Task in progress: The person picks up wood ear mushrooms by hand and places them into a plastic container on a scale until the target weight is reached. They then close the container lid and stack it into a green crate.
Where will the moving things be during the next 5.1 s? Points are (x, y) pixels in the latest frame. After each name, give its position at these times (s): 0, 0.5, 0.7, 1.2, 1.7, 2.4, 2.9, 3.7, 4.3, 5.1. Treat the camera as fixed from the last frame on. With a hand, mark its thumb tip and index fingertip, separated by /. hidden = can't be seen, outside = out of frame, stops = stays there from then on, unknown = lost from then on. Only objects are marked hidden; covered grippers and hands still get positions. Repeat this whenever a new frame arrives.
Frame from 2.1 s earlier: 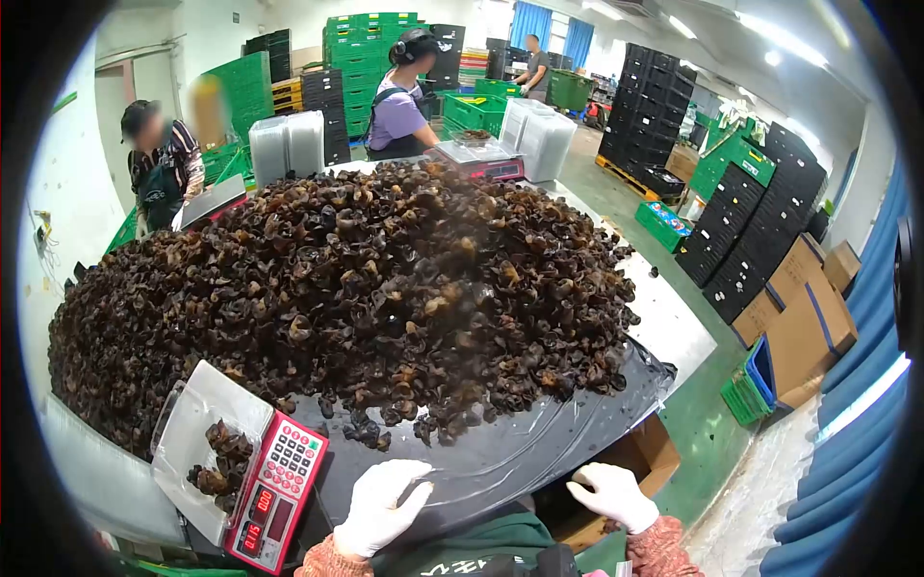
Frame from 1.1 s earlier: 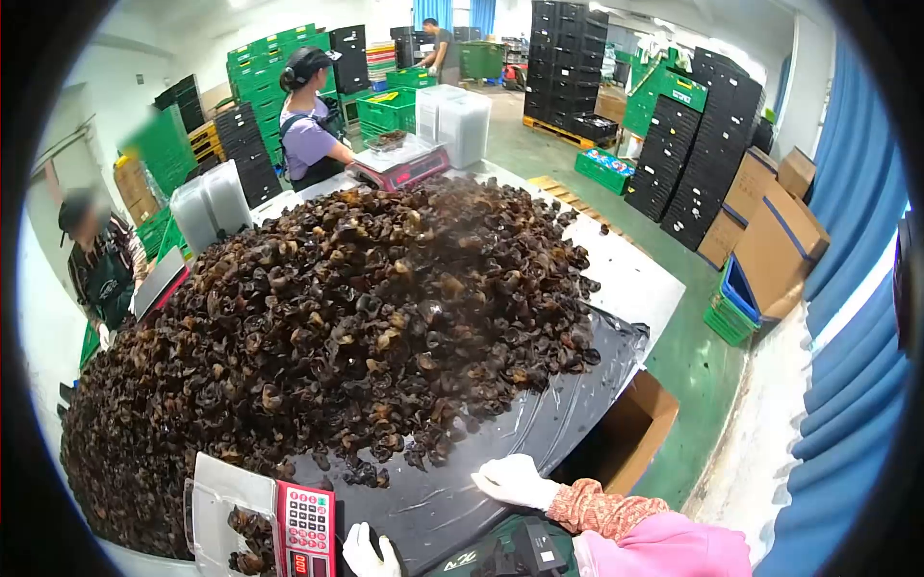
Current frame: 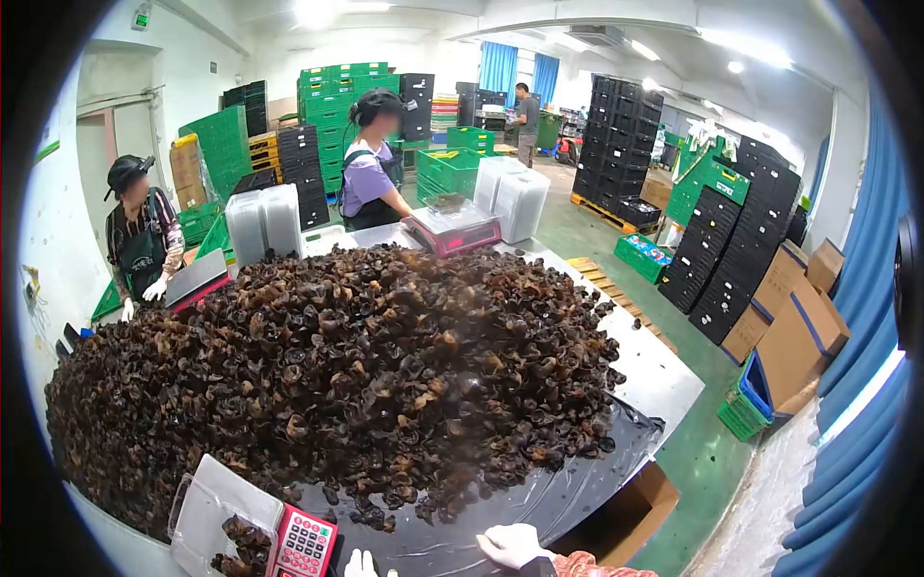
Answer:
left hand: (393, 572)/(365, 553) (389, 570)/(365, 552) (388, 570)/(364, 552) (387, 569)/(363, 547) (365, 574)/(350, 553) (368, 576)/(353, 553) stops
right hand: (478, 540)/(493, 544) (478, 544)/(490, 546) (479, 542)/(488, 544) (483, 542)/(492, 546) (460, 557)/(450, 549) (601, 516)/(618, 490) (436, 551)/(422, 523) (417, 550)/(405, 523) (366, 534)/(356, 508) (456, 508)/(448, 491)

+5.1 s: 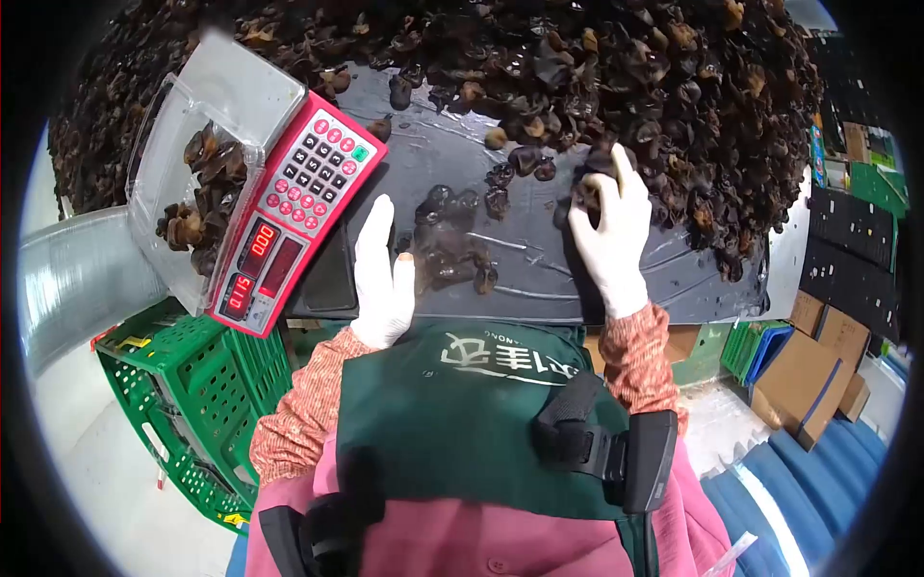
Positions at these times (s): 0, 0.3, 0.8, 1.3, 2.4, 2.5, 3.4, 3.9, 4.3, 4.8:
left hand: (400, 258)/(383, 203) (412, 256)/(389, 202) (461, 237)/(456, 214) (456, 272)/(439, 210) (445, 310)/(403, 236) (438, 319)/(399, 247) (397, 312)/(379, 266) (428, 308)/(395, 235) (403, 311)/(365, 243) (427, 297)/(396, 216)
right hand: (579, 206)/(590, 178) (573, 244)/(583, 225) (582, 258)/(602, 226) (566, 298)/(582, 257) (535, 283)/(558, 237) (543, 274)/(563, 231) (595, 292)/(610, 259) (531, 300)/(545, 266) (506, 284)/(504, 277) (631, 341)/(641, 310)

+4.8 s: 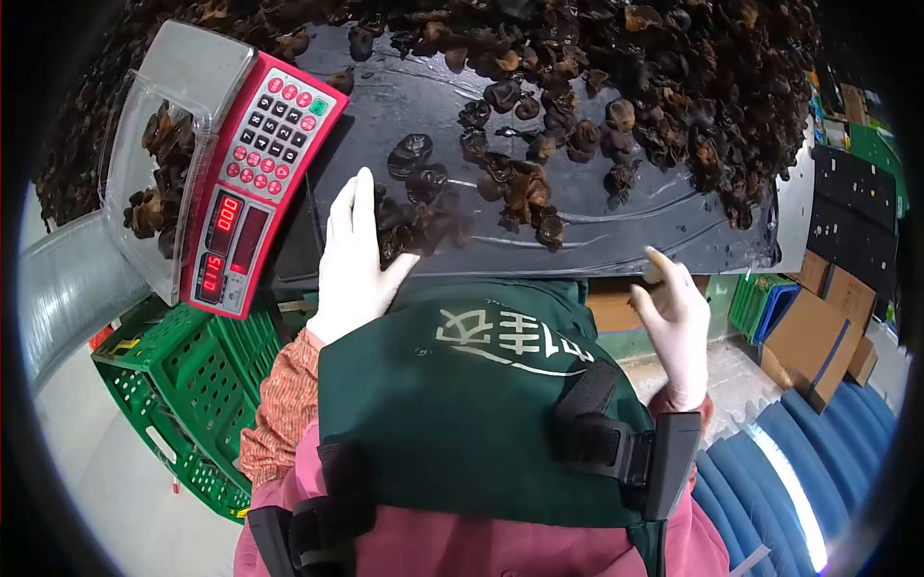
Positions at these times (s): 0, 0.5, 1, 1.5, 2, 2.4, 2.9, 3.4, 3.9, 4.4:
handful of wood ear mushrooms: (440, 209) (459, 194) (467, 216) (209, 149) (173, 172) stops
single dark wood ear mushroom: hidden hidden hidden hidden (60, 240) (60, 240) (60, 240) (84, 178) (96, 151) hidden
left hand: (407, 256)/(363, 169) (426, 244)/(405, 134) (467, 267)/(445, 173) (188, 231)/(102, 158) (123, 274)/(91, 238) (105, 279)/(88, 261) (107, 204)/(91, 181) (120, 181)/(114, 175) (117, 172)/(113, 159) (101, 149)/(105, 118)
right hand: (639, 291)/(648, 256) (513, 230)/(523, 166) (482, 251)/(485, 198) (179, 195)/(150, 126) (167, 123)/(159, 80) (229, 88)/(224, 62) (247, 94)/(240, 73) (383, 55)/(373, 42) (394, 64)/(383, 56) (393, 70)/(379, 63)

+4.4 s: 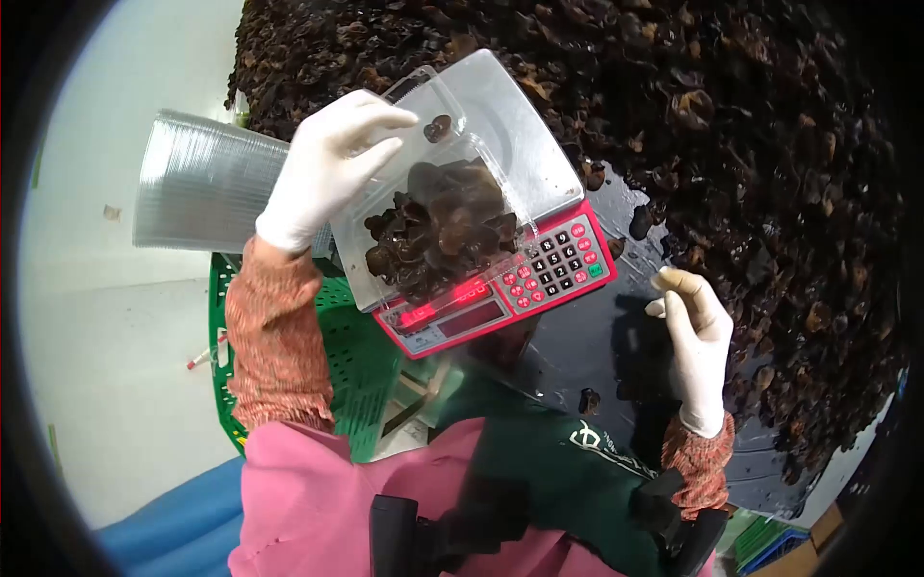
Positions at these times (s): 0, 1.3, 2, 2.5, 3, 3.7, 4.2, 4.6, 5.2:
clear plastic clamshell container: (433, 202) (423, 201) (404, 233) (416, 232) (402, 242) (273, 301) (264, 423) (268, 424) hidden
handful of wood ear mushrooms: (445, 224) (445, 224) (445, 224) (445, 224) (445, 224) (325, 250) hidden hidden hidden
left hand: (391, 147)/(411, 121) (400, 297)/(420, 310) (347, 289)/(383, 312) (372, 291)/(390, 302) (298, 298)/(315, 277) (270, 327)/(254, 271) (255, 450)/(262, 444) (245, 413)/(245, 419) (150, 179)/(146, 172)
right hand: (667, 295)/(659, 277) (522, 116)/(517, 106) (471, 215)/(476, 157) (513, 263)/(516, 249) (593, 237)/(589, 226) (416, 374)/(401, 291) (453, 359)/(445, 322) (510, 349)/(496, 323) (625, 366)/(613, 338)

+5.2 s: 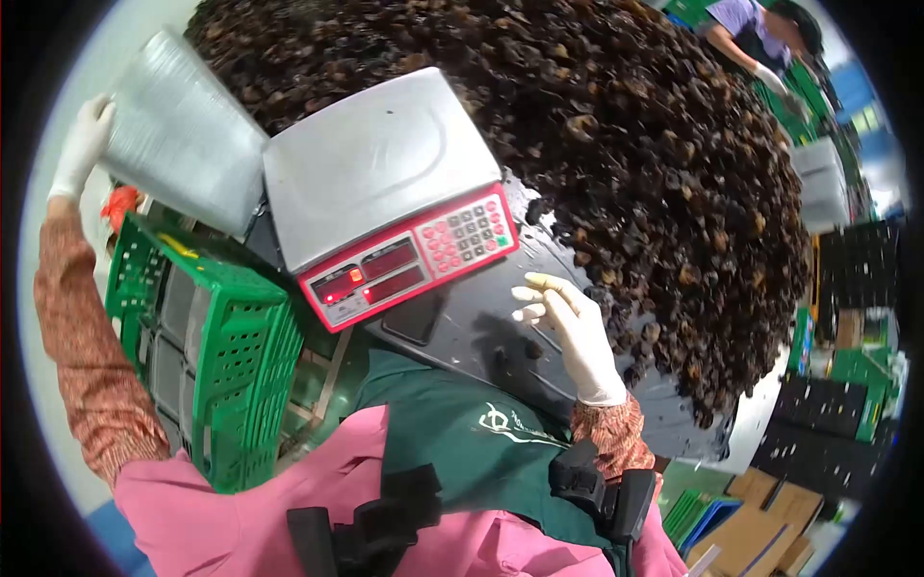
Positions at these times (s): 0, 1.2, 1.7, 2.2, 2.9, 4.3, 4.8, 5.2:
clear plastic clamshell container: (141, 104) (353, 155) stops
left hand: (109, 102)/(105, 97) (512, 372)/(516, 346) (472, 313)/(476, 333) (571, 314)/(572, 294) (575, 305)/(574, 293) (575, 349)/(575, 357) (580, 339)/(585, 363) (575, 346)/(582, 365)
right hand: (546, 293)/(528, 280) (545, 363)/(557, 342) (511, 362)/(520, 338) (530, 383)/(565, 350) (622, 351)/(625, 348) (633, 375)/(643, 369) (634, 367)/(645, 354) (618, 344)/(632, 332)

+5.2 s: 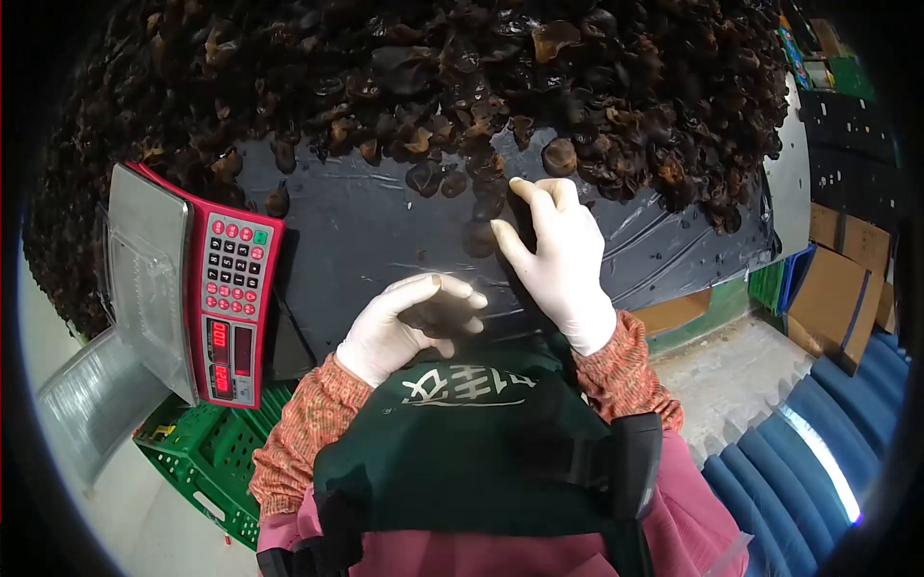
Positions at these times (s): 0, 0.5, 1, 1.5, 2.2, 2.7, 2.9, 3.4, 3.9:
small handful of wood ear mushrooms: (440, 310) (441, 314) (438, 316) (449, 316) (417, 309) (127, 345) (135, 318) stops
left hand: (431, 279)/(466, 289) (437, 296)/(466, 284) (433, 296)/(462, 283) (445, 306)/(472, 279) (405, 297)/(438, 289) (133, 324)/(119, 307) (139, 326)/(94, 307) (228, 336)/(256, 333) (145, 341)/(108, 316)
right hand: (504, 221)/(515, 191) (494, 180)/(516, 150) (626, 286)/(632, 263) (473, 298)/(473, 276) (455, 302)/(449, 282) (428, 197)/(431, 186) (467, 238)/(464, 229) (366, 330)/(345, 281) (564, 267)/(620, 225)

